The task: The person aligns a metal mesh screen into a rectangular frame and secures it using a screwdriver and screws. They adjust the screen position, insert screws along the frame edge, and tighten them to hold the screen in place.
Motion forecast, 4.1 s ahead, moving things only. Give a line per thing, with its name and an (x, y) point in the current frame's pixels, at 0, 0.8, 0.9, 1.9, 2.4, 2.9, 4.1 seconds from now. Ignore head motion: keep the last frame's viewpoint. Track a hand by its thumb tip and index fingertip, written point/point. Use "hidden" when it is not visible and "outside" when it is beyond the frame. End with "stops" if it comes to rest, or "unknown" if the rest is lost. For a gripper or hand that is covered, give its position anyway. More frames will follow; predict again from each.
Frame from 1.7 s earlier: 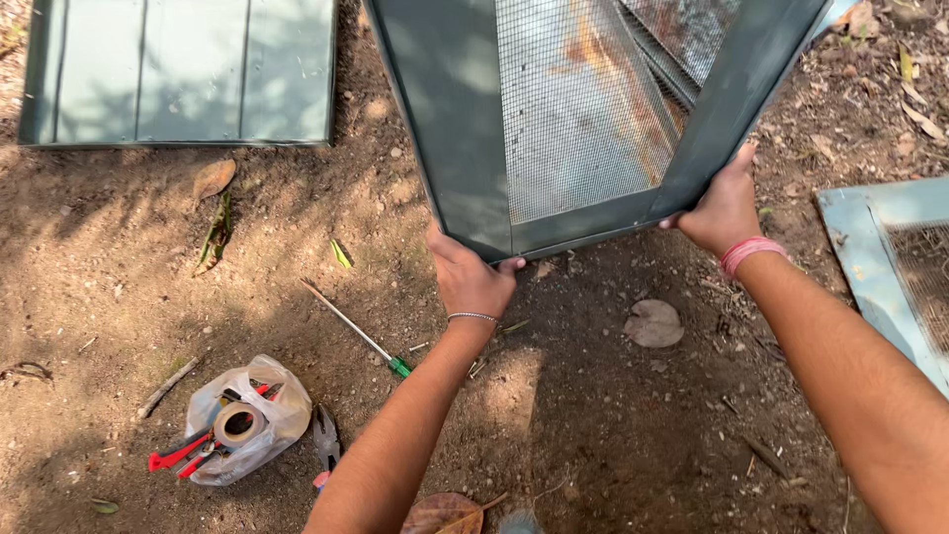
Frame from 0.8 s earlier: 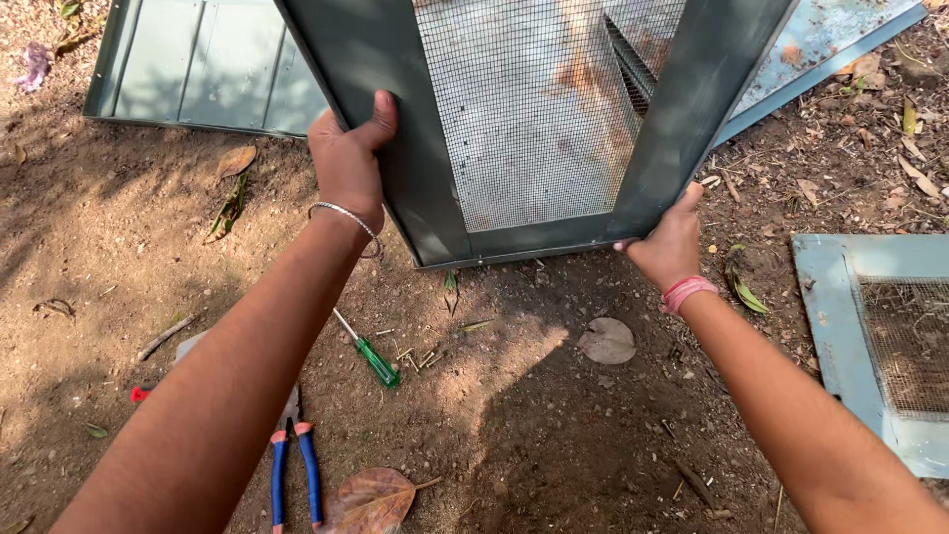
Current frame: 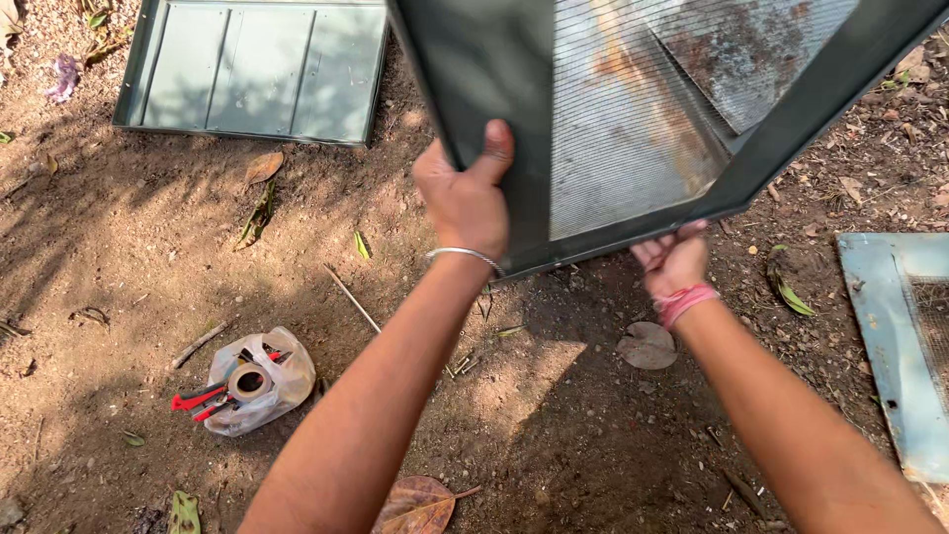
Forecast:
grey-green metal panel with mesh screen: (652, 82) (728, 87) (724, 93) (795, 105) (815, 104) (796, 92) (877, 72)
rusty rectangular metal tray: (593, 126) (593, 126) (593, 126) (593, 126) (606, 140) (606, 152) (608, 131)
left hand: (504, 126)/(500, 134) (632, 85)/(618, 100) (629, 88)/(617, 98) (759, 155)/(720, 178) (814, 202)/(784, 223) (824, 204)/(790, 232) (901, 245)/(867, 245)
right hand: (699, 218)/(664, 215) (666, 240)/(642, 240) (630, 262)/(614, 258) (595, 254)/(664, 255) (667, 290)/(702, 270) (689, 309)/(760, 277) (693, 293)/(753, 269)

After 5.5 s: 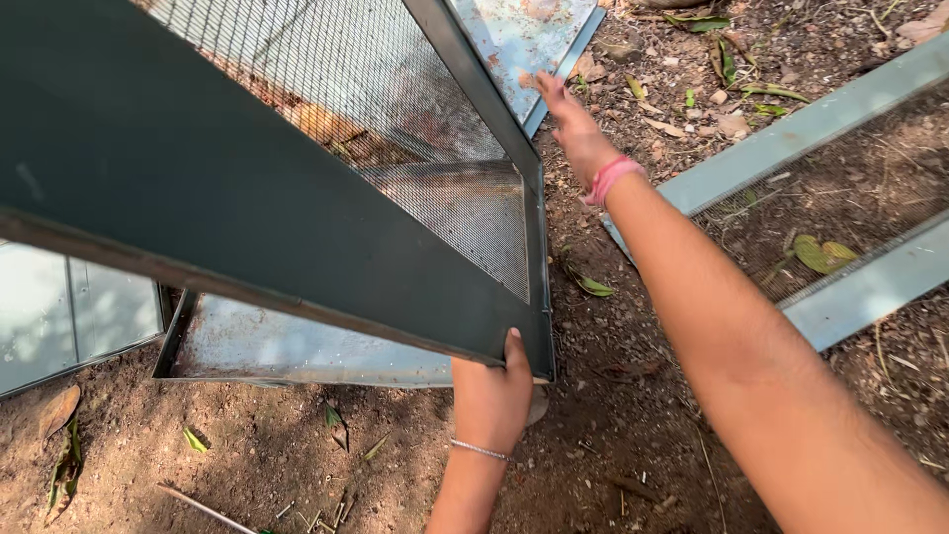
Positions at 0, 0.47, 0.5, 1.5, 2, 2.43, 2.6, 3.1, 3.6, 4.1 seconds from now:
grey-green metal panel with mesh screen: (326, 126) (340, 134) (341, 134) (448, 129) (438, 138) (426, 130) (441, 131) (581, 138) (444, 118) (352, 144)
left hand: (514, 329)/(511, 329) (514, 323)/(515, 331) (513, 322)/(514, 330) (528, 311)/(521, 331) (523, 324)/(520, 335) (518, 341)/(520, 336) (520, 342)/(526, 331) (553, 337)/(546, 278) (527, 327)/(531, 314) (488, 336)/(490, 319)
right hand: (559, 79)/(540, 72) (486, 84)/(487, 77) (487, 84)/(488, 78) (530, 117)/(531, 95) (550, 308)/(537, 310) (542, 304)/(528, 309) (541, 307)/(521, 311) (536, 314)/(530, 314) (537, 296)/(529, 274) (517, 253)/(533, 231)

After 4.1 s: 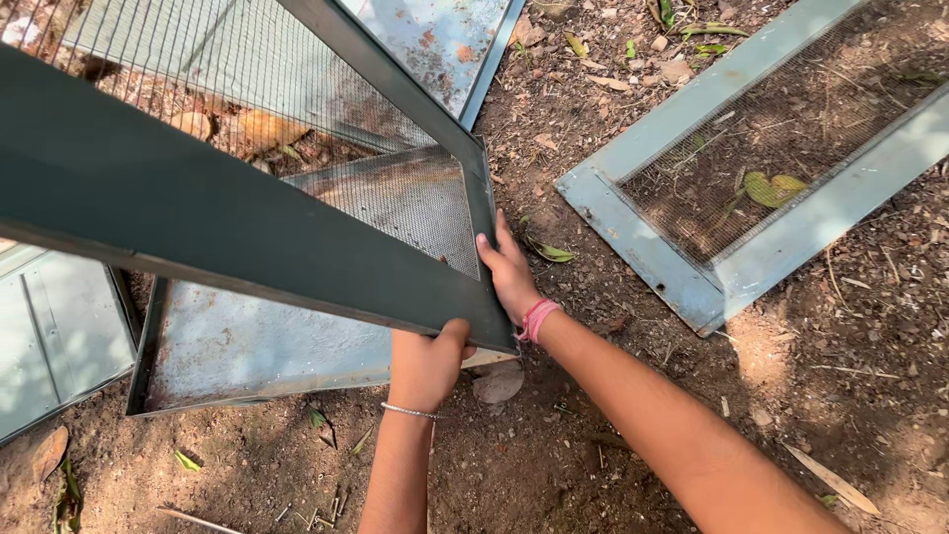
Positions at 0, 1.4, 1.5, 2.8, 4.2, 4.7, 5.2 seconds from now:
grey-green metal panel with mesh screen: (297, 148) (368, 120) (369, 119) (446, 123) (365, 119) (392, 119) (510, 130)
left hand: (461, 319)/(461, 302) (499, 318)/(496, 298) (499, 319)/(496, 303) (502, 312)/(497, 294) (491, 324)/(489, 302) (507, 322)/(492, 323) (426, 178)/(491, 194)
right hand: (482, 234)/(497, 210) (487, 209)/(484, 193) (487, 210)/(482, 193) (494, 207)/(486, 197) (482, 200)/(476, 183) (485, 202)/(485, 188) (502, 246)/(484, 257)

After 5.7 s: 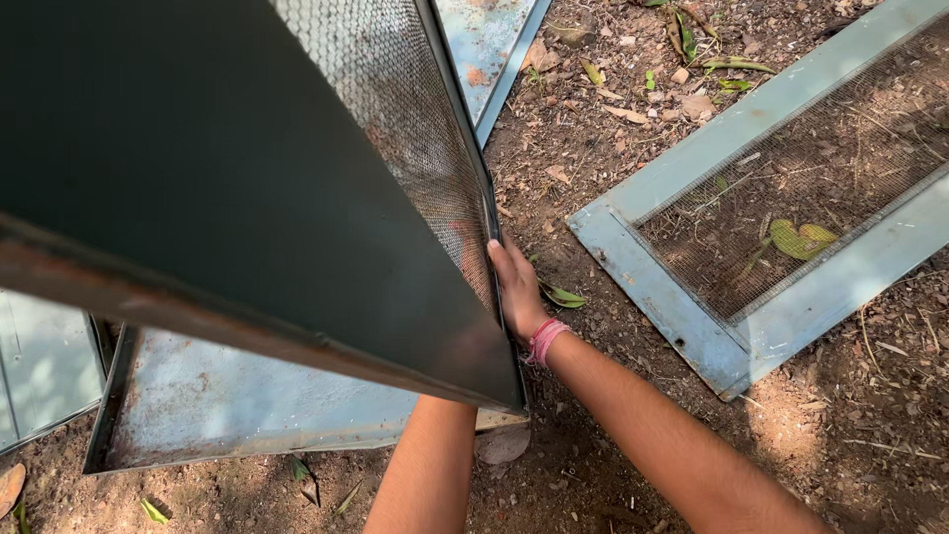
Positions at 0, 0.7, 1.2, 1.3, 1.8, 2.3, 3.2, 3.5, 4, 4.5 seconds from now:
grey-green metal panel with mesh screen: (348, 163) (621, 152) (391, 133) (353, 141) (304, 159) (341, 134) (449, 213) (511, 204) (566, 163) (565, 164)
left hand: (420, 286)/(482, 257) (476, 225)/(490, 226) (470, 255)/(487, 232) (472, 274)/(474, 248) (468, 375)/(471, 358) (483, 327)/(483, 364) (511, 340)/(487, 310) (563, 369)/(472, 280) (431, 338)/(463, 302) (489, 318)/(506, 322)
right hand: (496, 242)/(490, 227) (551, 277)/(509, 267) (499, 247)/(491, 229) (496, 243)/(486, 225) (490, 248)/(496, 224) (498, 258)/(501, 234) (494, 459)/(504, 381) (483, 416)/(503, 394) (510, 386)/(518, 404) (507, 390)/(510, 387)

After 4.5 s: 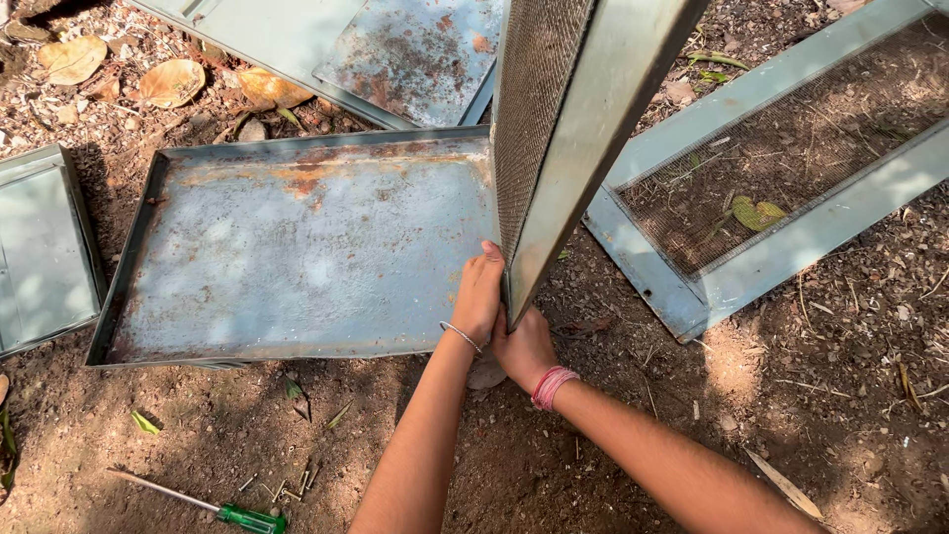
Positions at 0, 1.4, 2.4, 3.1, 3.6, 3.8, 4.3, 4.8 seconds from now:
grey-green metal panel with mesh screen: (566, 119) (355, 113) (607, 119) (604, 124) (548, 124) (547, 124) (561, 145) (557, 178)
left hand: (489, 244)/(499, 259) (496, 265)/(484, 261) (495, 272)/(496, 269) (491, 274)/(493, 269) (499, 277)/(500, 272) (500, 279)/(497, 264) (501, 272)/(501, 258) (505, 269)/(505, 265)
right hand: (498, 306)/(500, 308) (501, 324)/(524, 265) (504, 306)/(504, 312) (503, 307)/(505, 315) (510, 305)/(507, 309) (511, 307)/(509, 305) (511, 303)/(511, 311) (515, 298)/(512, 292)

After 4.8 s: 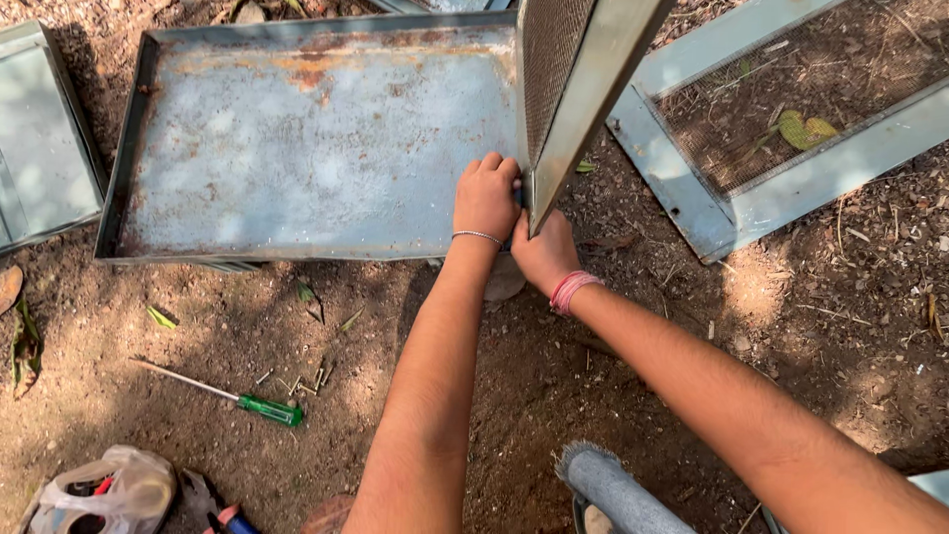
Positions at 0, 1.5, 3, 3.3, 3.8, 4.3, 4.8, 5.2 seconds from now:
grey-green metal panel with mesh screen: (575, 74) (559, 106) (565, 88) (570, 70) (578, 53) (575, 51) (547, 50) (498, 53)
right hand: (521, 211)/(518, 206) (525, 209)/(525, 206) (524, 209)/(525, 207) (524, 207)/(524, 212) (523, 206)/(523, 212) (521, 205)/(523, 215) (522, 204)/(520, 206) (523, 212)/(536, 169)

